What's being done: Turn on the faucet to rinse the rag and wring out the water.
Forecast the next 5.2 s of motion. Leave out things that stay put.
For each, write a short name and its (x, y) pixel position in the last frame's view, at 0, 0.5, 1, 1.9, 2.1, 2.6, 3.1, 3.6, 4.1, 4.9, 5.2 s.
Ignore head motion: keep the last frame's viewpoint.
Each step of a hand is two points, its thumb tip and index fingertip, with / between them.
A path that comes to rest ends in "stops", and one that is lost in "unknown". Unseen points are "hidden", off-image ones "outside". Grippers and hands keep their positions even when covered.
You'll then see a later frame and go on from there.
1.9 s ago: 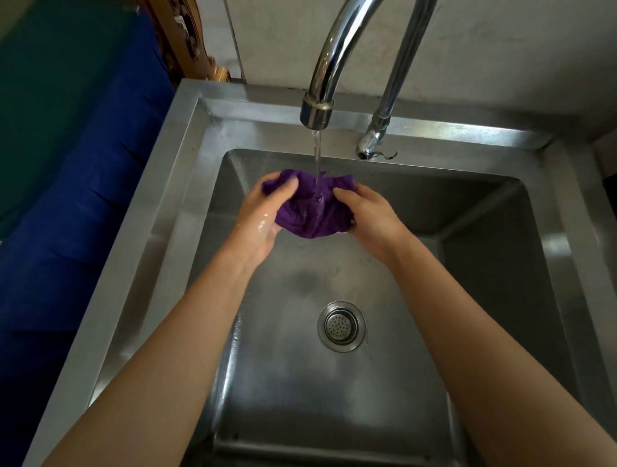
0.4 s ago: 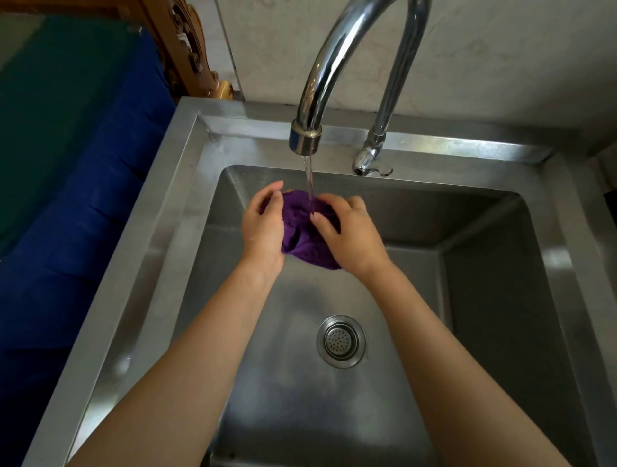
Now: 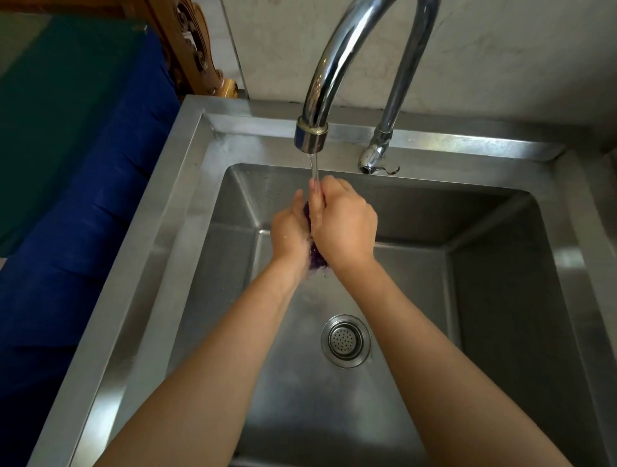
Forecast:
purple rag: (314, 246) (314, 221) (312, 234) (324, 230) (318, 222) (307, 224) (313, 241) (319, 247) (327, 232) (322, 220) (315, 220)
left hand: (304, 184)/(326, 211) (289, 187)/(306, 194) (302, 234)/(302, 200) (308, 218)/(292, 204) (341, 241)/(308, 197) (298, 182)/(307, 185) (305, 212)/(309, 185) (321, 205)/(334, 206) (336, 208)/(334, 200) (324, 184)/(320, 183) (317, 186)/(318, 186)
right hand: (314, 177)/(321, 197) (319, 222)/(326, 186) (329, 215)/(333, 216) (320, 183)/(311, 194) (324, 181)/(312, 184) (337, 231)/(333, 223) (351, 197)/(327, 199) (336, 170)/(335, 159) (374, 149)/(370, 170) (365, 152)/(374, 164) (370, 150)/(376, 174)

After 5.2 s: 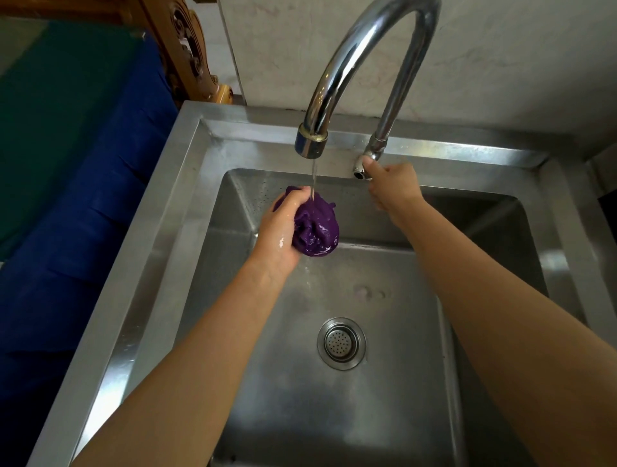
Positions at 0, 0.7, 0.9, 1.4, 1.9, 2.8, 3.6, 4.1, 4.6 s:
purple rag: (312, 224) (302, 231) (308, 233) (319, 232) (321, 233) (325, 231) (326, 242) (323, 235) (330, 246)
left hand: (314, 191)/(315, 191) (300, 197)/(291, 201) (305, 198)/(297, 204) (307, 203)/(327, 214) (302, 195)/(316, 211) (301, 205)/(312, 229) (308, 199)/(309, 224) (300, 194)/(315, 228) (321, 191)/(313, 233)
right hand: (365, 156)/(371, 179) (393, 169)/(370, 177) (394, 172)/(368, 183) (320, 229)/(327, 201) (343, 196)/(334, 220) (344, 206)/(327, 242) (327, 211)/(324, 241) (340, 207)/(333, 233) (340, 224)/(334, 245)

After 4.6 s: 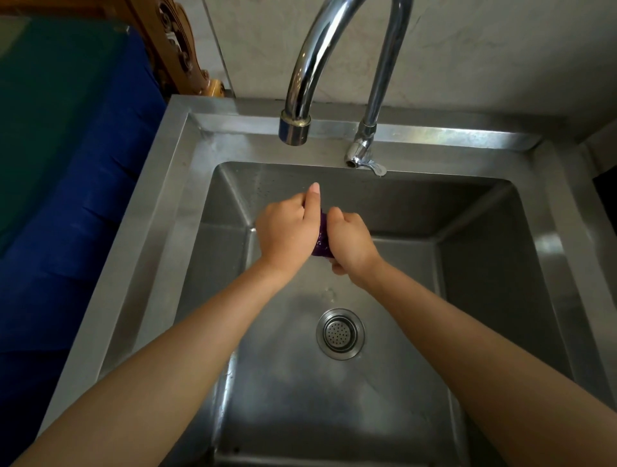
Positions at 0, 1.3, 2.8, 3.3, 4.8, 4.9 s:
purple rag: (322, 235) (324, 246) (340, 282) (330, 288) (340, 257) (341, 255)
left hand: (311, 180)/(305, 223) (308, 205)/(315, 226) (289, 272)/(295, 253) (327, 260)/(335, 256) (310, 253)/(303, 238) (315, 244)/(310, 232)
right hand: (332, 214)/(326, 235) (332, 208)/(325, 252) (372, 260)/(369, 240) (335, 266)/(340, 263) (384, 241)/(385, 241) (389, 225)/(387, 237)

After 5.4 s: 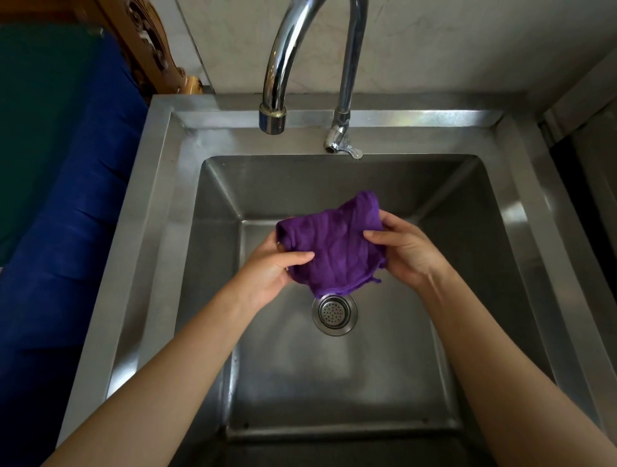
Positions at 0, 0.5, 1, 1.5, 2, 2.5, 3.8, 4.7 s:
purple rag: (334, 246) (336, 250) (338, 257) (306, 248) (317, 259) (317, 242) (294, 259) (309, 226)
left hand: (315, 259)/(310, 224) (285, 216)/(310, 232) (325, 288)/(337, 265) (289, 214)/(331, 237) (296, 219)/(330, 241) (294, 218)/(314, 236) (279, 235)/(293, 252) (294, 201)/(303, 225)
right hand: (360, 240)/(356, 214) (378, 238)/(370, 230) (357, 235)/(355, 214) (322, 278)/(312, 241) (303, 246)/(312, 215) (304, 231)/(304, 202) (291, 227)/(292, 227) (319, 195)/(310, 215)

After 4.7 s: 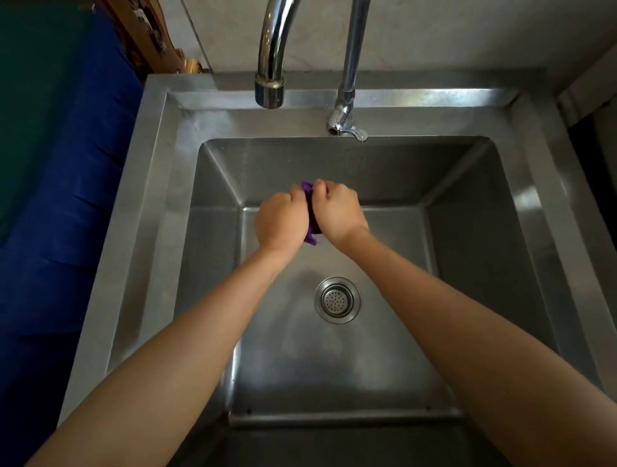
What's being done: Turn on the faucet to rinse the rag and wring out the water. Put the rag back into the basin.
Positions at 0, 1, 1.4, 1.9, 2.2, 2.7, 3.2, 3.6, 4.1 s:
purple rag: (310, 212) (457, 222) outside hidden hidden hidden hidden hidden outside
left hand: (295, 185)/(305, 211) (485, 169)/(473, 211) outside unknown
right hand: (321, 178)/(312, 200) (490, 191)/(473, 221) outside unknown

